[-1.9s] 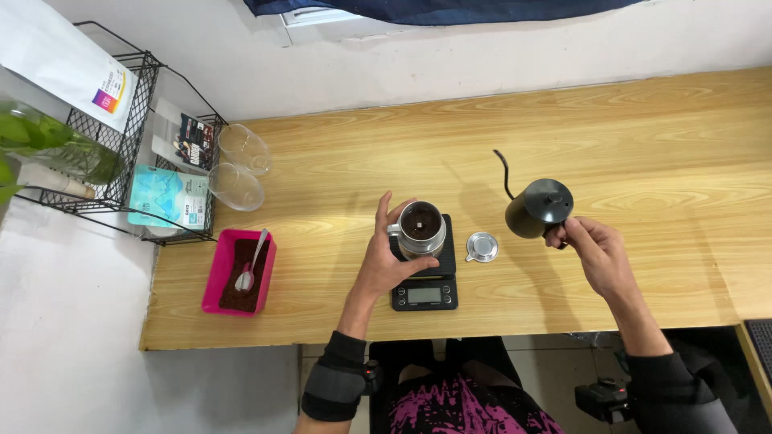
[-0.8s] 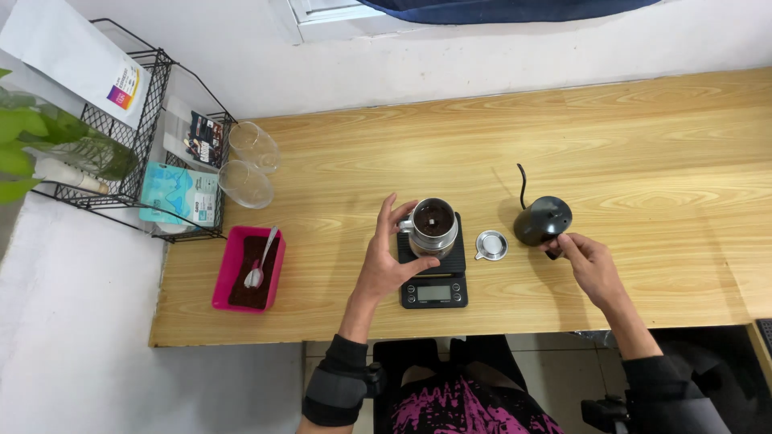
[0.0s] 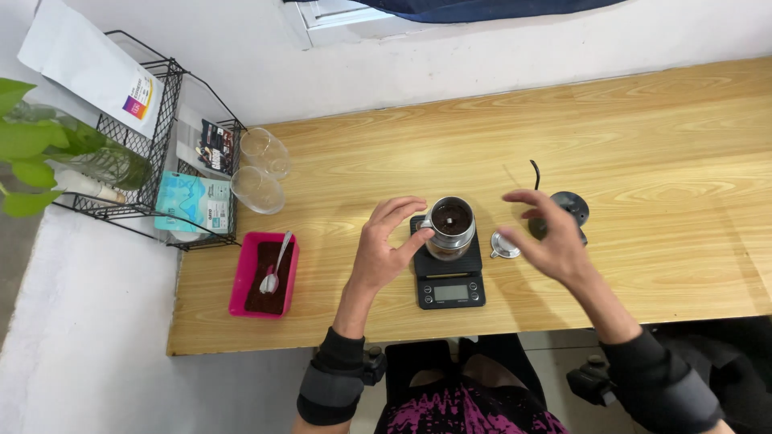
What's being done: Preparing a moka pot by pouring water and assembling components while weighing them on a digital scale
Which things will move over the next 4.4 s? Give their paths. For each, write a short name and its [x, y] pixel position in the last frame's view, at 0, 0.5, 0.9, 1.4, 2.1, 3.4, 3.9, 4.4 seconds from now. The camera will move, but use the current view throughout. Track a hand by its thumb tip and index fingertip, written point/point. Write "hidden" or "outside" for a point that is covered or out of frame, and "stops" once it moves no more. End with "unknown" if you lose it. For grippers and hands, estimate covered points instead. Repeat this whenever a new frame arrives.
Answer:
small round metal lid: [503, 245] [503, 245] [503, 245] [503, 245] [503, 245] [503, 235] [502, 245] [519, 213]
left hand: [433, 234]/[426, 208] [457, 242]/[437, 180] [464, 244]/[434, 183] [464, 243]/[436, 177] [454, 223]/[450, 222] [454, 198]/[442, 173] [437, 199]/[423, 175] [451, 219]/[429, 180]
right hand: [499, 232]/[509, 196] [447, 255]/[449, 198] [446, 255]/[441, 204] [449, 251]/[443, 202] [448, 253]/[445, 204] [503, 255]/[502, 218] [503, 251]/[498, 231] [526, 207]/[516, 194]

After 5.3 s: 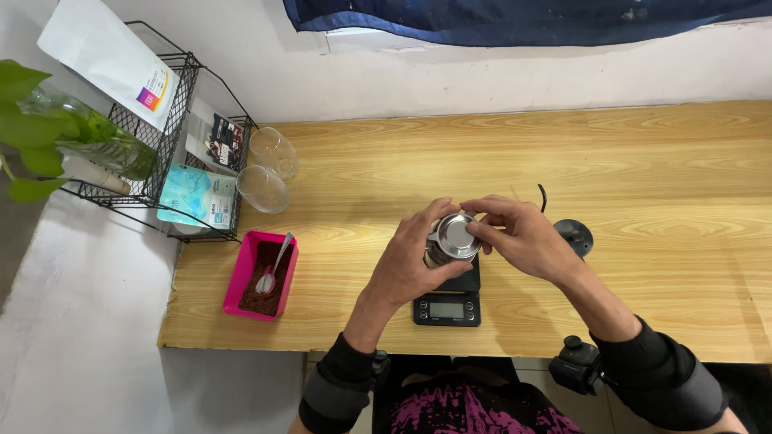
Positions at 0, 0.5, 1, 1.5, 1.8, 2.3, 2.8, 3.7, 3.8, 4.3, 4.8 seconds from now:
left hand: [471, 270]/[450, 198] [464, 265]/[439, 197] [465, 265]/[437, 196] [426, 222]/[428, 229] [428, 226]/[419, 249] [433, 232]/[429, 256] [432, 234]/[428, 262] [433, 233]/[428, 263] [435, 232]/[432, 264] [440, 236]/[425, 267] [432, 237]/[424, 264]
right hand: [470, 226]/[460, 208] [472, 224]/[468, 201] [475, 228]/[471, 205] [465, 279]/[470, 221] [453, 285]/[456, 229] [445, 286]/[449, 239] [446, 285]/[449, 238] [442, 284]/[445, 239] stops

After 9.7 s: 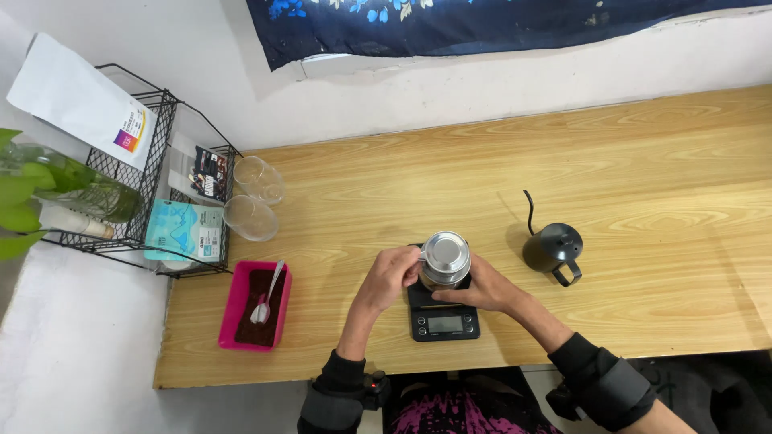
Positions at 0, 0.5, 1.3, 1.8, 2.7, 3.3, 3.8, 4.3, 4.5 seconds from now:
left hand: [415, 250]/[410, 273] [421, 253]/[421, 276] [416, 251]/[416, 275] [419, 253]/[413, 277] [436, 253]/[426, 276] [432, 252]/[418, 280] stops

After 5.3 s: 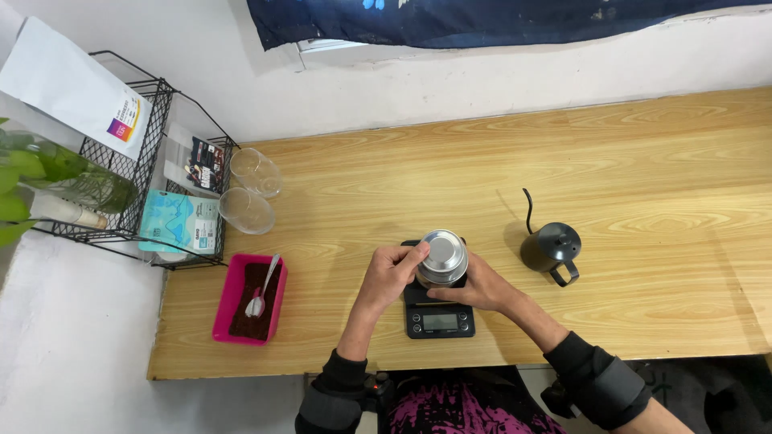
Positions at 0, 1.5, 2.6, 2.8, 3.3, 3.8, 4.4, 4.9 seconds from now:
small round metal lid: [442, 250] [443, 250] [438, 251] [438, 251] [435, 251] [451, 231] [433, 250] [398, 267]
left hand: [424, 245]/[412, 277] [426, 245]/[419, 275] [419, 251]/[404, 240] [420, 260]/[396, 227] [417, 276]/[389, 222] [409, 271]/[386, 221] [421, 278]/[399, 223] [385, 271]/[383, 245]
right hand: [433, 296]/[429, 253] [433, 295]/[430, 249] [462, 290]/[467, 216] [455, 281]/[457, 214] [437, 280]/[432, 230] [452, 258]/[453, 209] [435, 282]/[435, 227] [404, 303]/[397, 247]

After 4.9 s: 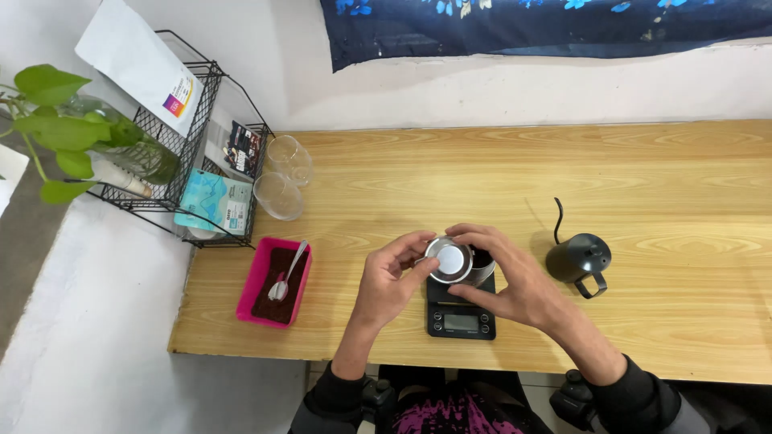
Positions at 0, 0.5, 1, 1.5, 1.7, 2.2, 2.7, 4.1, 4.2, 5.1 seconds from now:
black gooseneck kettle: [578, 258] [578, 258] [578, 258] [578, 258] [578, 258] [578, 258] [578, 258] [610, 240] [608, 237] [583, 238]
small round metal lid: [449, 259] [401, 252] [398, 261] [401, 265] stops
left hand: [435, 262]/[434, 236] [395, 259]/[391, 241] [401, 276]/[400, 272] [411, 282]/[405, 273] [424, 278]/[406, 257] [486, 298]/[431, 225] [496, 293]/[443, 220] [490, 290]/[443, 221] stops
right hand: [456, 294]/[455, 238] [473, 267]/[486, 225] [487, 266]/[502, 227] [501, 269]/[515, 233] [512, 271]/[526, 237] [556, 268]/[577, 240] [580, 272]/[624, 243] [668, 210]/[646, 240] [659, 204]/[643, 229] [599, 207]/[630, 248]

